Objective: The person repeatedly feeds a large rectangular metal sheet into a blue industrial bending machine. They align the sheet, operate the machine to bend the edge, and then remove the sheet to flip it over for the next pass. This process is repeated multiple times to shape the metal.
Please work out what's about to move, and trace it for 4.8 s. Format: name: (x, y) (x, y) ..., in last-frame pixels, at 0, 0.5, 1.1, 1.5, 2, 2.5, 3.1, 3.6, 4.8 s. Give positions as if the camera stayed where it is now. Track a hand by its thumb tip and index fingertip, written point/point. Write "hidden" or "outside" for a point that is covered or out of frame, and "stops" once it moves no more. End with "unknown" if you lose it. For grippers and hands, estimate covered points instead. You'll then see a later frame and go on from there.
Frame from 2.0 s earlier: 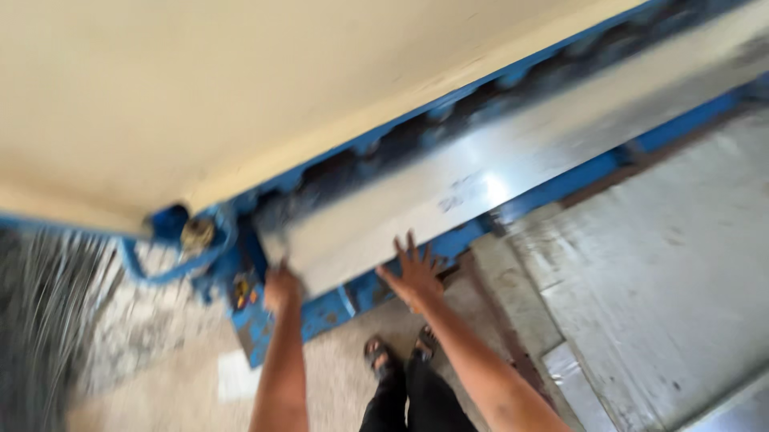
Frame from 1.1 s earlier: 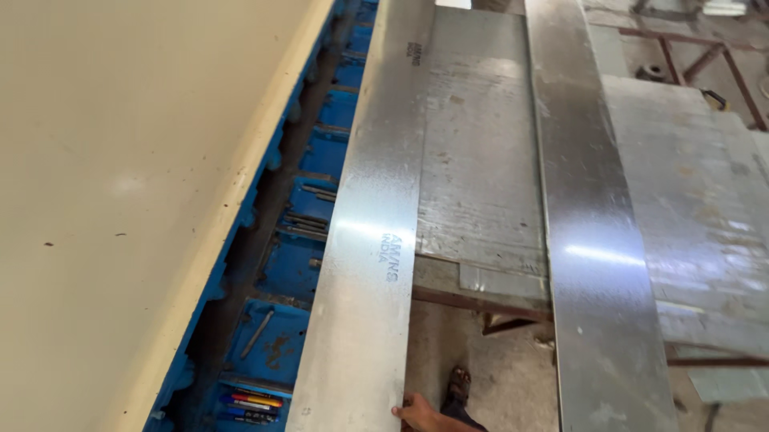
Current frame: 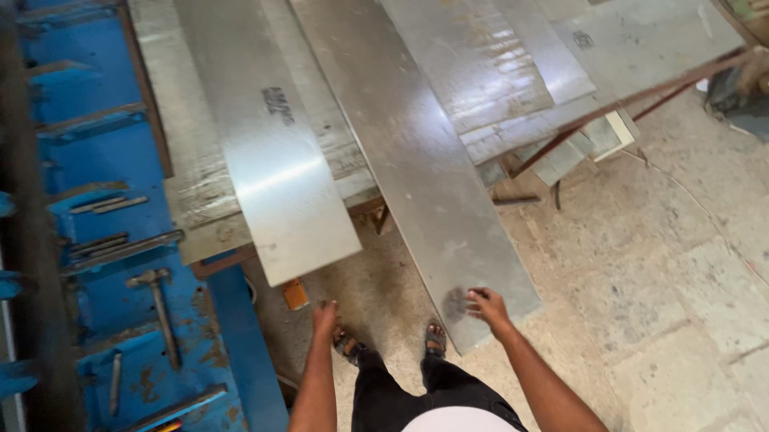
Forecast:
long galvanized metal sheet: (408, 144) (441, 169) (449, 190) (443, 189) (437, 195) (440, 201) (289, 241) (283, 234) (207, 232)
stack of long metal sheets: (408, 144) (419, 176) (438, 193) (440, 190) (445, 193) (456, 197) (396, 193) stops
left hand: (354, 305)/(352, 302) (460, 324)/(444, 311) (448, 315)/(437, 311) (451, 313)/(439, 310) (452, 316)/(444, 312) (437, 314)/(442, 327) (195, 383)/(180, 388) (297, 383)/(315, 378) (263, 385)/(235, 387)
right hand: (467, 289)/(465, 287) (515, 278)/(521, 263) (523, 276)/(523, 267) (523, 278)/(523, 267) (531, 265)/(530, 261) (528, 278)/(537, 278) (392, 351)/(391, 347) (386, 329)/(388, 328) (258, 335)/(265, 335)

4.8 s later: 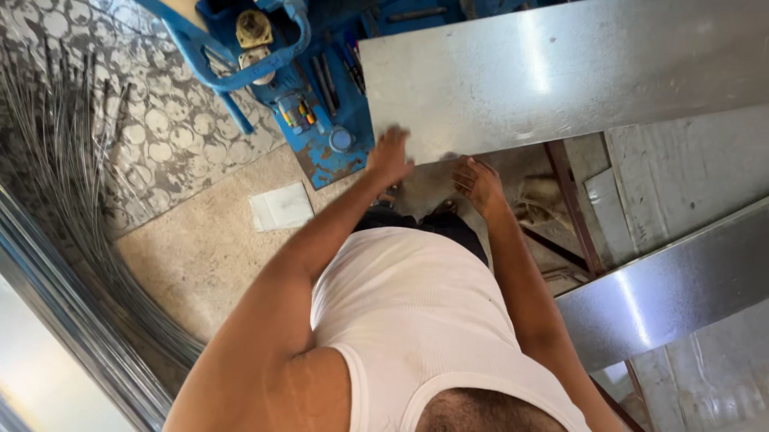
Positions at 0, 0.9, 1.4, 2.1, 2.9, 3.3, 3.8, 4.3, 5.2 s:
long galvanized metal sheet: (577, 72) (640, 82) (613, 75) (596, 92) (574, 67) (541, 41) (500, 45) (490, 52) (470, 46)
left hand: (412, 161)/(407, 130) (423, 187)/(426, 167) (421, 193)/(416, 186) (442, 207)/(435, 199) (472, 199)/(486, 187) (428, 183)/(446, 155) (360, 178)/(339, 186) (347, 149)/(342, 161) (322, 93)/(316, 106)
right hand: (471, 158)/(462, 157) (503, 171)/(499, 176) (506, 169)/(500, 176) (493, 179)/(489, 183) (512, 162)/(505, 157) (494, 130)/(495, 131) (498, 122)/(504, 125) (490, 101)/(491, 88) (428, 98)/(432, 68)

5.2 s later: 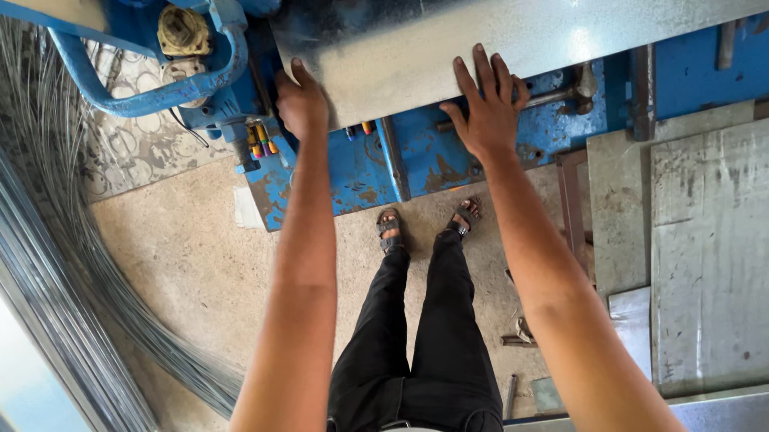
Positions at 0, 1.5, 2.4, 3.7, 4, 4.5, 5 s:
long galvanized metal sheet: (529, 36) (484, 27) (521, 24) (510, 31) (502, 25) (505, 24) (477, 38)
left hand: (297, 63)/(292, 75) (304, 68)/(290, 74) (305, 65)/(289, 72) (306, 64)/(290, 73) (304, 59)/(288, 63) (302, 58)/(293, 51) (301, 50)/(290, 40)
right hand: (441, 107)/(458, 66) (451, 97)/(462, 66) (454, 99)/(464, 65) (453, 97)/(462, 65) (441, 99)/(464, 63) (434, 98)/(471, 57) (435, 94)/(485, 47)

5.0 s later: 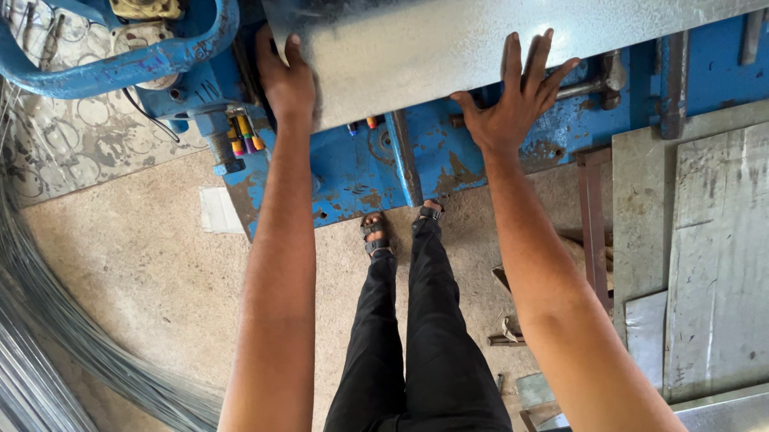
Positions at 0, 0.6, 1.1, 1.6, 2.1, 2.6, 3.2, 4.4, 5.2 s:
long galvanized metal sheet: (505, 30) (507, 28) (507, 29) (508, 36) (505, 40) (515, 27) (507, 25) (504, 28) (528, 21)
left hand: (291, 37)/(276, 25) (287, 31)/(275, 18) (285, 27)/(266, 16) (286, 27)/(275, 13) (287, 31)/(276, 20) (295, 35)/(277, 43) (296, 31)/(280, 42) (297, 31)/(277, 41) (302, 30)/(287, 43)

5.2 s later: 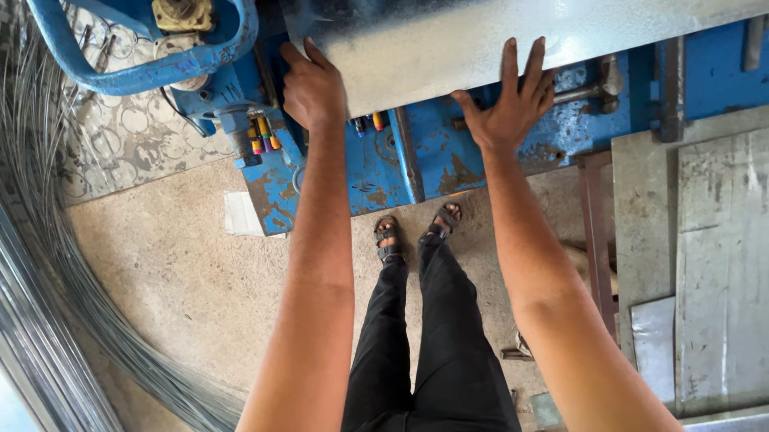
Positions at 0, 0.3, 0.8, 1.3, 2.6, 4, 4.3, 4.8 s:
long galvanized metal sheet: (517, 26) (625, 7) outside outside hidden hidden hidden hidden
long galvanized metal sheet: hidden hidden hidden hidden (724, 402) (605, 393) (561, 387) (537, 403)
stack of long metal sheets: hidden (716, 412) (716, 412) (716, 412) outside outside outside outside
left hand: (309, 40)/(296, 52) (304, 39)/(280, 49) (394, 89)/(355, 77) (511, 290)/(487, 283) (419, 380)/(430, 353) (440, 389)/(438, 376) (428, 383)/(428, 377) (420, 392)/(415, 386)
right hand: (453, 94)/(510, 43) (456, 97)/(506, 46) (542, 191)/(601, 154) (544, 333)/(594, 361) (438, 405)/(450, 410) (447, 429)/(452, 425) outside outside

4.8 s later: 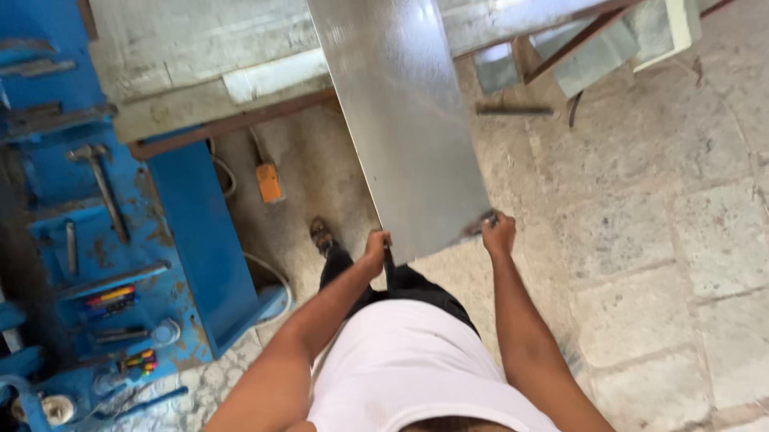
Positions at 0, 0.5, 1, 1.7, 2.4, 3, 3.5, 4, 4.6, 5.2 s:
long galvanized metal sheet: (402, 120) (366, 83) (284, 87) (109, 112) (110, 86) (153, 74) (156, 95) (145, 118) (134, 139) (107, 144)
stack of long metal sheets: (402, 120) outside stops
left hand: (392, 234)/(389, 237) (336, 234)/(339, 242) (250, 244)/(249, 250) (179, 282)/(175, 286) (246, 264)/(221, 252) (252, 253)/(219, 236) (237, 249)/(206, 234) (220, 247)/(189, 247) (214, 274)/(230, 269) (196, 286)/(211, 283)
right hand: (484, 215)/(495, 203) (439, 218)/(444, 226) (358, 262)/(364, 260) (232, 261)/(241, 259) (231, 220)/(226, 207) (252, 167)/(200, 173) (243, 145)/(196, 162) (231, 128)/(195, 151) (189, 132)/(163, 161) (172, 160)/(142, 157)

